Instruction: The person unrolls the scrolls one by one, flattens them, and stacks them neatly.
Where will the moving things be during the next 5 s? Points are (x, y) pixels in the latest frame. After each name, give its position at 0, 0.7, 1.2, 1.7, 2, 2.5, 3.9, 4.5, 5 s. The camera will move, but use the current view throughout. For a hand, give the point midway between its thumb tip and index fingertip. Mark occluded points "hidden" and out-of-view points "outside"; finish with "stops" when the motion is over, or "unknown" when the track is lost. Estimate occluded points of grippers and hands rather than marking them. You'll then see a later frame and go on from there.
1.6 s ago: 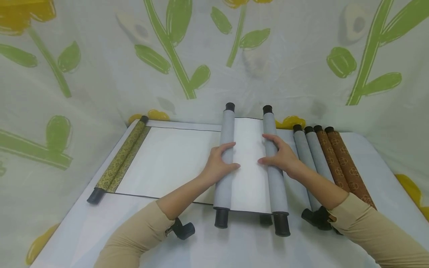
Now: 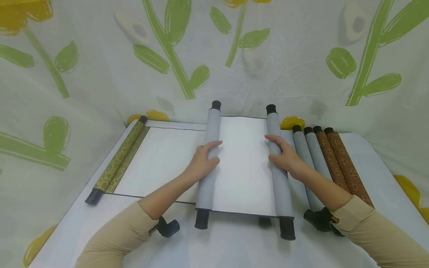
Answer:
grey scroll with black end caps: (244, 163) (242, 163) (241, 163) (240, 163) (240, 163) (238, 163) (235, 163) stops
left hand: (218, 151) (212, 151) (210, 152) (205, 150) (204, 151) (200, 151) (189, 149) (183, 148) (179, 149)
right hand: (268, 147) (267, 148) (267, 147) (270, 148) (273, 147) (271, 147) (279, 146) (277, 147) (283, 147)

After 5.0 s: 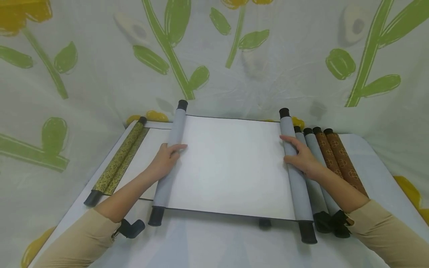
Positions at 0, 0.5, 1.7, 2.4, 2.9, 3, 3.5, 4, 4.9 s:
grey scroll with black end caps: (232, 164) (230, 163) (225, 162) (224, 164) (221, 163) (221, 163) (218, 163) (214, 164) (209, 163)
left hand: (179, 150) (177, 150) (162, 146) (158, 149) (152, 147) (152, 147) (149, 146) (144, 146) (137, 145)

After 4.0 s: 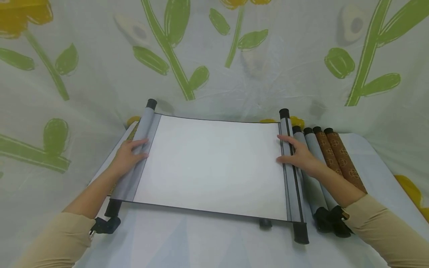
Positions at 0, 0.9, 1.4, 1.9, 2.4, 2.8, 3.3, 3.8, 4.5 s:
grey scroll with black end caps: (214, 164) (209, 163) (209, 162) (204, 165) (199, 165) stops
left hand: (144, 147) (138, 146) (140, 146) (138, 149) (136, 151) (138, 152) (138, 152) (144, 145) (165, 143)
right hand: (277, 147) (276, 146) (276, 143) (265, 147) (260, 148) (262, 149) (266, 150) (269, 144) (278, 147)

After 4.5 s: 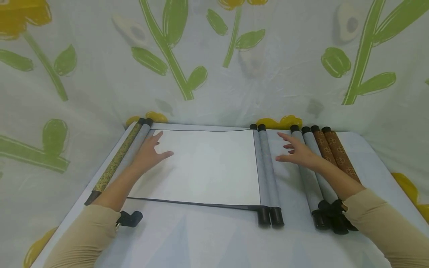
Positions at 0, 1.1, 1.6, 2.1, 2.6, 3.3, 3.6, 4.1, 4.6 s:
grey scroll with black end caps: (314, 178) (314, 178) (314, 178) (314, 178) (314, 178) (314, 178) (314, 178) (314, 178) (305, 174)
left hand: (164, 142) (208, 149) (225, 151) (246, 156) (269, 159) (290, 162) (301, 168) (309, 177) (308, 173)
right hand: (276, 146) (296, 151) (305, 156) (312, 159) (316, 165) (312, 165) (312, 164) (309, 166) (305, 167)

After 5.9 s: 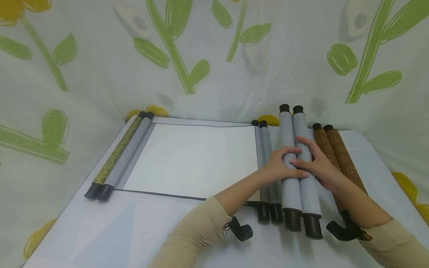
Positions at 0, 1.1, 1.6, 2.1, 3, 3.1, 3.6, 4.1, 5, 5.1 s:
grey scroll with black end caps: (296, 164) (269, 159) (262, 161) (254, 162) (249, 158) (249, 158) (248, 159) (247, 160) (244, 160) (243, 160)
left hand: (304, 161) (277, 153) (262, 153) (253, 150) (239, 151) (238, 150) (228, 147) (227, 150) (218, 149) (216, 148)
right hand: (294, 147) (265, 142) (263, 146) (258, 145) (260, 143) (261, 143) (268, 142) (266, 143) stops

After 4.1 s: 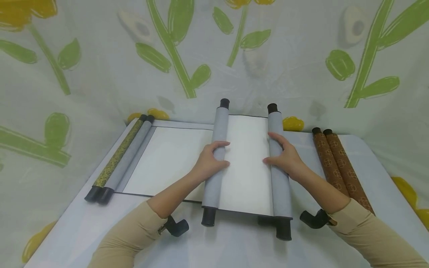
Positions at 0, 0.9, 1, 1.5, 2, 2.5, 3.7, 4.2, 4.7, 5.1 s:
grey scroll with black end caps: (247, 163) (244, 163) (244, 163) (243, 164) (243, 164) (242, 165) (240, 162) (239, 163) stops
left hand: (227, 153) (219, 152) (217, 151) (211, 150) (207, 152) (202, 151) (194, 148) (190, 148) (185, 147) (185, 146)
right hand: (266, 147) (267, 148) (268, 148) (275, 147) (273, 149) (277, 147) (280, 145) (285, 146) stops

